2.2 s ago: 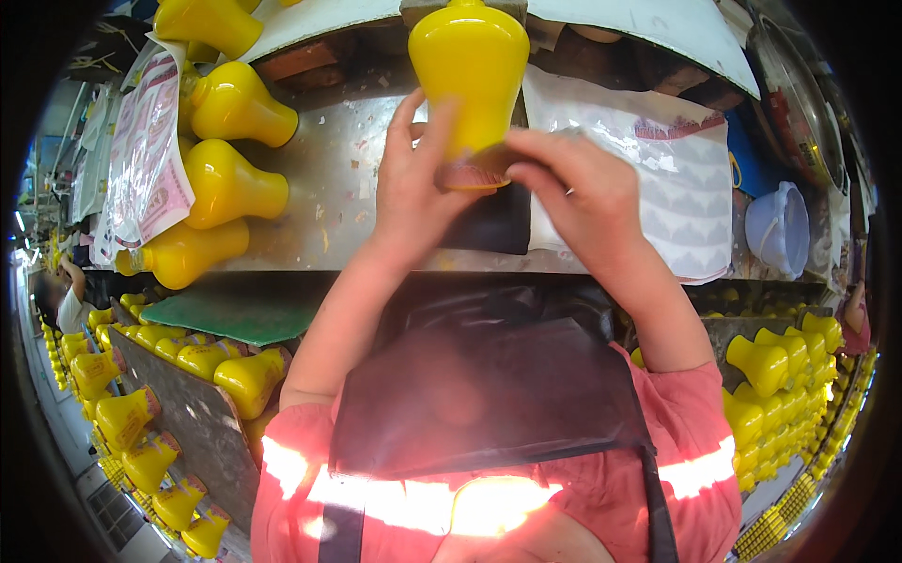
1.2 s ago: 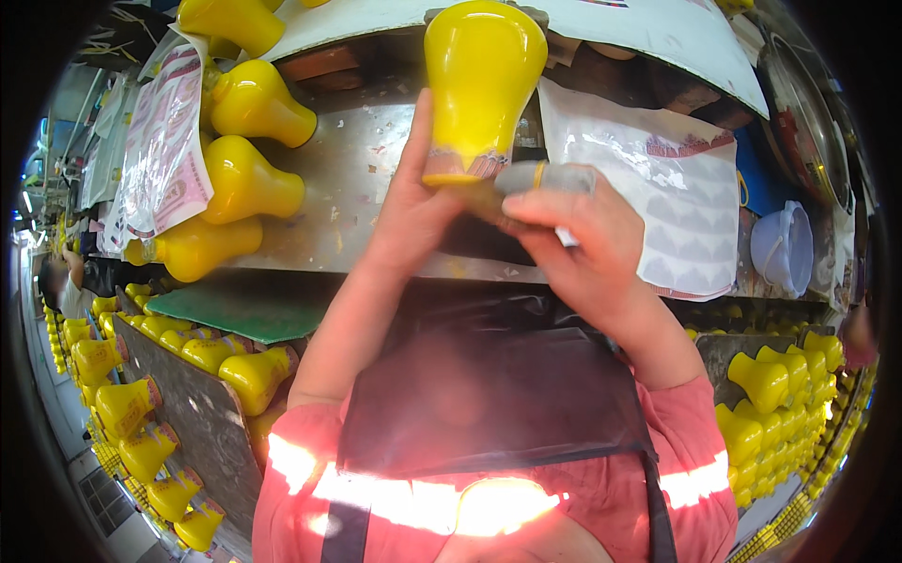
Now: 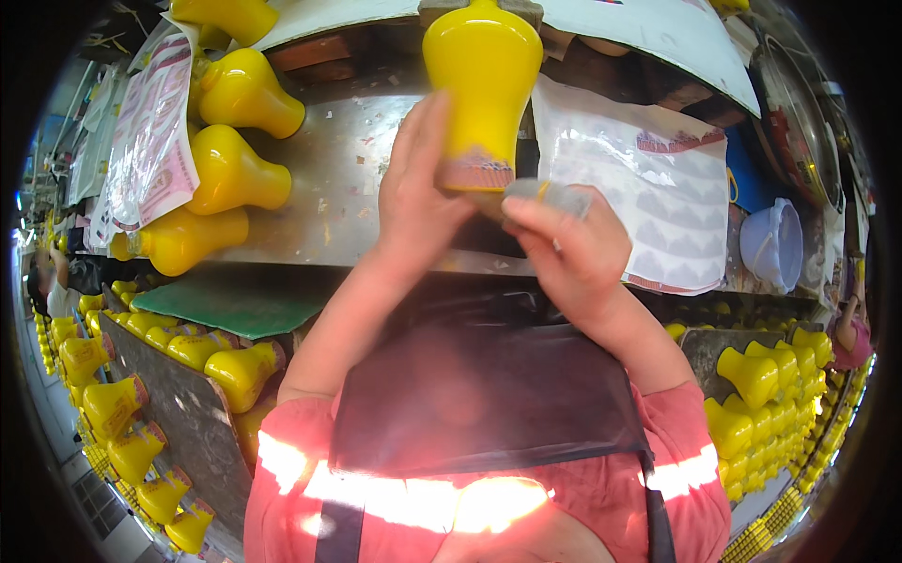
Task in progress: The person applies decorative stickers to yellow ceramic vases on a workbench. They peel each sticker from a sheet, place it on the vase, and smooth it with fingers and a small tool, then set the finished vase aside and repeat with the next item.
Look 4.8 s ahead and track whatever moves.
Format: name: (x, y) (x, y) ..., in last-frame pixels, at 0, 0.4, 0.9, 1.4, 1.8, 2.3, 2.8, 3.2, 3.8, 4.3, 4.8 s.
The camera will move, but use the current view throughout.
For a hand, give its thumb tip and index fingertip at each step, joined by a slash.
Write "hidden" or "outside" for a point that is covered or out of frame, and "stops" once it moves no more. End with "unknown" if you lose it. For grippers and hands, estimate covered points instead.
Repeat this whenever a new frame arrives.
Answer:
brown flat scraper: (493, 205) (520, 173) (481, 189) (537, 175) (513, 158) (514, 158) (515, 158) (669, 76) (683, 81) (675, 76) (672, 115)
pink decal sticker with Chinese lettering: hidden hidden hidden hidden hidden outside outside outside outside outside (664, 19)
left hand: (491, 185)/(448, 95) (479, 181)/(452, 105) (490, 184)/(466, 101) (483, 136)/(438, 81) (464, 128)/(444, 78) (437, 77)/(424, 45) (478, 103)/(436, 52) (470, 121)/(419, 61) (475, 133)/(422, 71) (469, 124)/(420, 66) (473, 116)/(423, 60)
right hand: (518, 217)/(513, 204) (524, 203)/(520, 179) (500, 197)/(483, 169) (530, 171)/(544, 142) (521, 158)/(526, 131) (440, 219)/(430, 202) (532, 165)/(532, 135) (663, 20)/(664, 30) (674, 33)/(657, 24) (669, 32)/(653, 22) (674, 62)/(658, 43)

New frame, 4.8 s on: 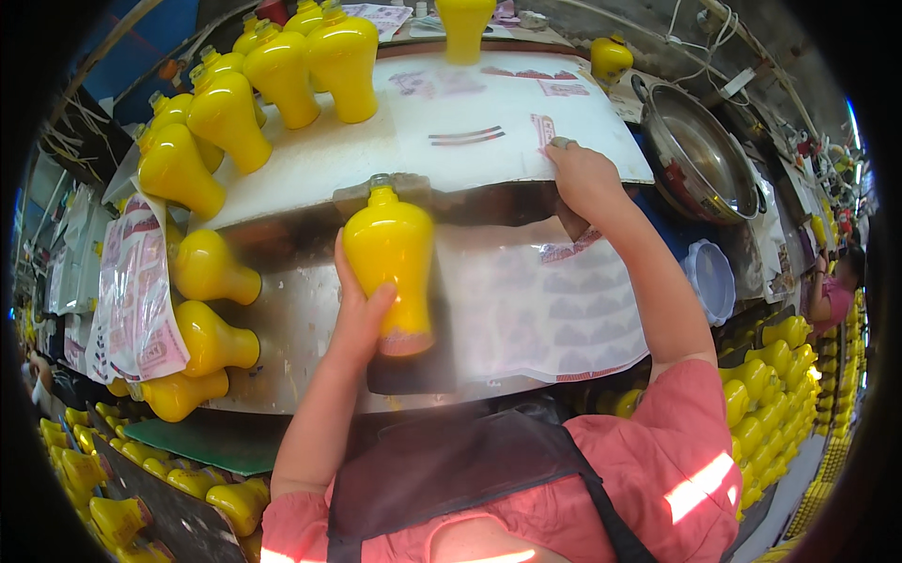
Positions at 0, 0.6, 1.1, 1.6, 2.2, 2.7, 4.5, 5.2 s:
brown flat scraper: (571, 218) (581, 204) (597, 281) (562, 349) (531, 277) (483, 255) (460, 276) (458, 346)
pink decal sticker with Chinese lettering: (544, 134) (544, 143) (504, 275) (465, 348) (417, 289) (368, 220) (379, 261) (393, 266)
left hand: (390, 284)/(348, 233) (388, 282)/(338, 229) (500, 259)/(497, 234) (462, 314)/(465, 302) (386, 272)/(383, 244) (402, 258)/(358, 211) (404, 291)/(350, 223) (383, 295)/(350, 241)
right hand: (563, 167)/(547, 152) (555, 160)/(559, 157) (529, 221)/(524, 239) (489, 296)/(486, 300) (467, 224)/(462, 252) (408, 183)/(413, 187) (417, 207)/(419, 187) (424, 292)/(445, 213)

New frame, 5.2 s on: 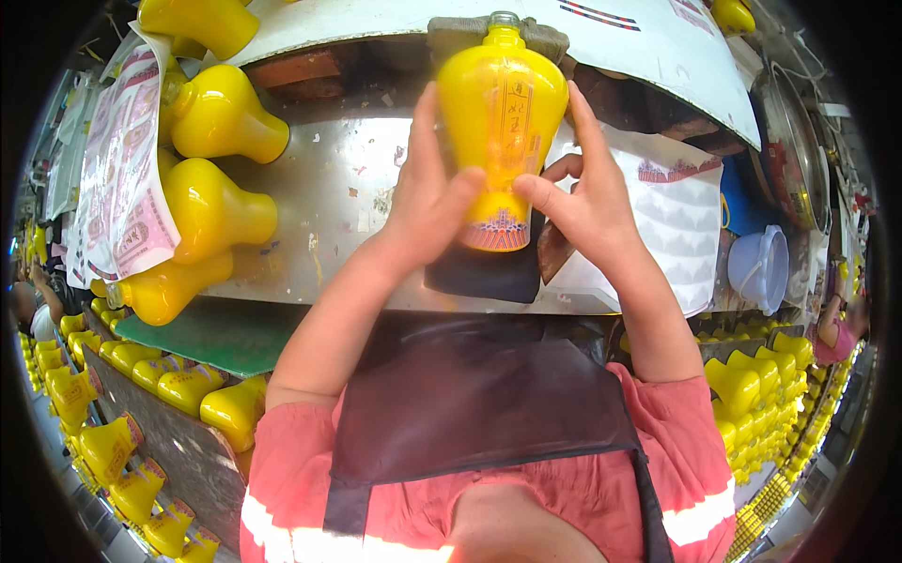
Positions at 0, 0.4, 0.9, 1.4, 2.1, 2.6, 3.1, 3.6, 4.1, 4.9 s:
brown flat scraper: (552, 249) (543, 251) (564, 217) (577, 223) (545, 255) (547, 254) (555, 196) (557, 191) (572, 191) (523, 130)
left hand: (476, 164)/(429, 88) (489, 169)/(433, 94) (520, 155)/(482, 56) (481, 147)/(430, 64) (487, 168)/(431, 91) (492, 165)/(430, 85) (514, 151)/(497, 61) (523, 149)/(480, 54) (530, 152)/(471, 52) (472, 145)/(429, 66)
right hand: (528, 172)/(565, 85) (518, 175)/(568, 102) (542, 129)/(542, 63) (546, 134)/(557, 64) (519, 180)/(569, 99) (524, 166)/(566, 97) (516, 98)/(544, 62) (532, 106)/(536, 59) (533, 119)/(515, 62) (551, 169)/(533, 156)

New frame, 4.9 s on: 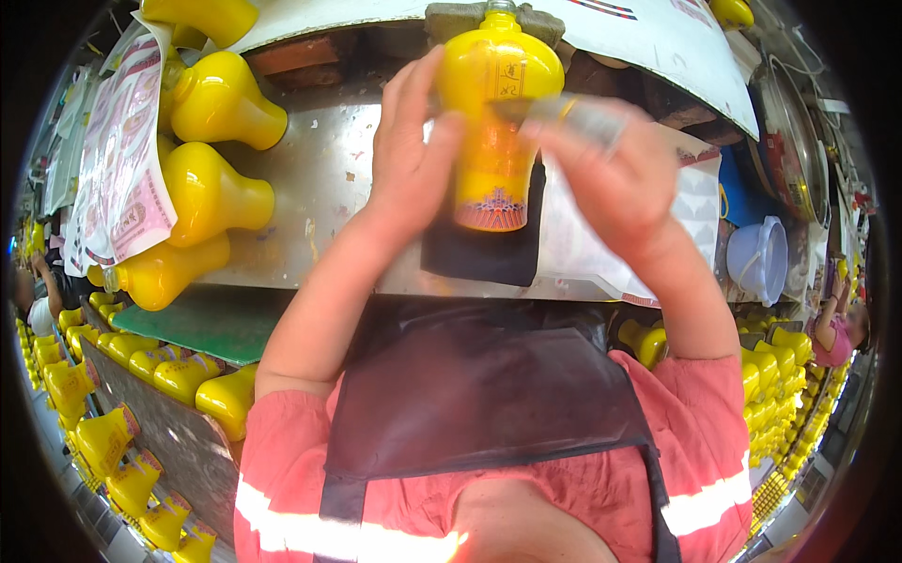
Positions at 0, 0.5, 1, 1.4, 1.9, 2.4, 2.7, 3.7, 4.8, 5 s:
brown flat scraper: (519, 110) (553, 227) (554, 237) (550, 234) (559, 191) (575, 155) (563, 149) (553, 200) (590, 158) (609, 107)
left hand: (469, 128)/(426, 51) (473, 148)/(426, 79) (470, 146)/(430, 82) (475, 147)/(431, 85) (472, 118)/(430, 53) (491, 53)/(486, 41) (493, 51)/(487, 41) (481, 70)/(472, 40) (453, 39)/(471, 34) (447, 43)/(476, 35)
right hand: (547, 149)/(528, 133) (524, 140)/(535, 105) (509, 162)/(520, 126) (513, 151)/(517, 112) (530, 123)/(581, 49) (530, 64)/(523, 42) (533, 59)/(520, 51) (522, 122)/(549, 50) (588, 98)/(570, 82) (618, 108)/(620, 93)

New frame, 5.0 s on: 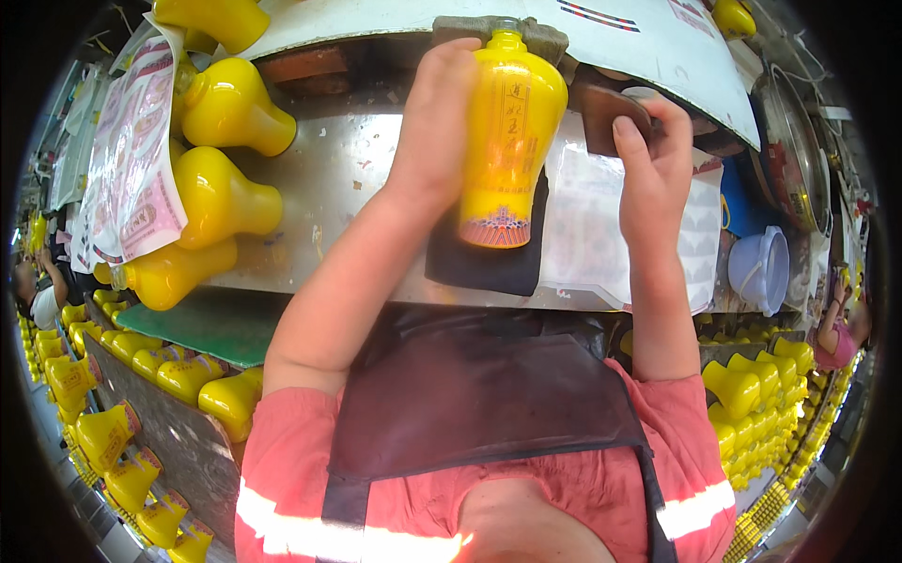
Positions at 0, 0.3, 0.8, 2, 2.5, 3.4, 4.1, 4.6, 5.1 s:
brown flat scraper: (612, 120) (504, 220) (544, 246) (556, 242) (564, 223) (560, 72) (554, 80) (561, 39) (545, 47)
left hand: (453, 56)/(482, 49) (447, 51)/(480, 44) (486, 157)/(428, 84) (461, 143)/(441, 83) (477, 168)/(435, 97) (500, 70)/(482, 42) (479, 53)/(485, 49) (478, 64)/(481, 51) (504, 53)/(498, 44)
right hand: (620, 120)/(622, 106) (539, 221)/(543, 217) (521, 167)/(554, 108) (531, 166)/(556, 103) (553, 152)/(557, 113) (560, 64)/(578, 39) (551, 65)/(565, 36) (556, 31)/(561, 11) (566, 72)/(552, 50)

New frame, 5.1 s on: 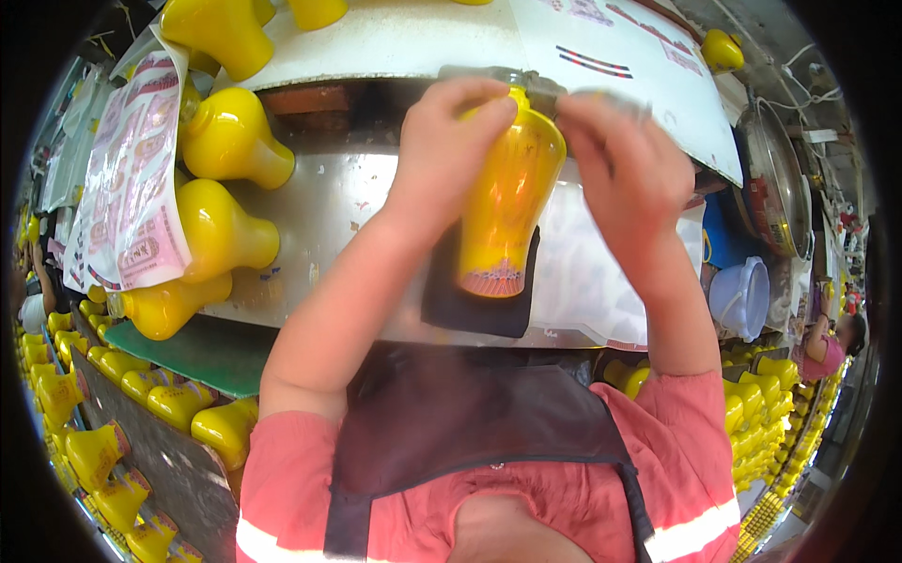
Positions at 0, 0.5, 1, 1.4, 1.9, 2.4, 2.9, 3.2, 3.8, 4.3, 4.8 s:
brown flat scraper: (547, 106) (529, 183) (510, 253) (553, 186) (562, 143) (557, 136) (568, 119) (546, 95) (557, 91) (500, 191) (493, 276)
pink decal sticker with Chinese lettering: (516, 173) (513, 171) (492, 171) (499, 176) (509, 176) (509, 177) (513, 174) (522, 178) (523, 181) (512, 167) (493, 175)
left hand: (504, 104)/(498, 93) (497, 91)/(500, 85) (474, 96)/(480, 88) (475, 118)/(480, 100) (493, 131)/(486, 109) (487, 126)/(484, 108) (479, 127)/(482, 105) (499, 145)/(475, 101) (528, 131)/(498, 90) (491, 91)/(496, 88) (488, 106)/(480, 94)
right hand: (565, 130)/(554, 110) (490, 288)/(472, 273) (538, 265)/(533, 259) (557, 175)/(577, 147) (565, 127)/(590, 110) (560, 113)/(586, 98) (572, 99)/(584, 72) (538, 76)/(536, 57) (559, 81)/(559, 57) (519, 249)/(507, 236) (528, 269)/(520, 264)

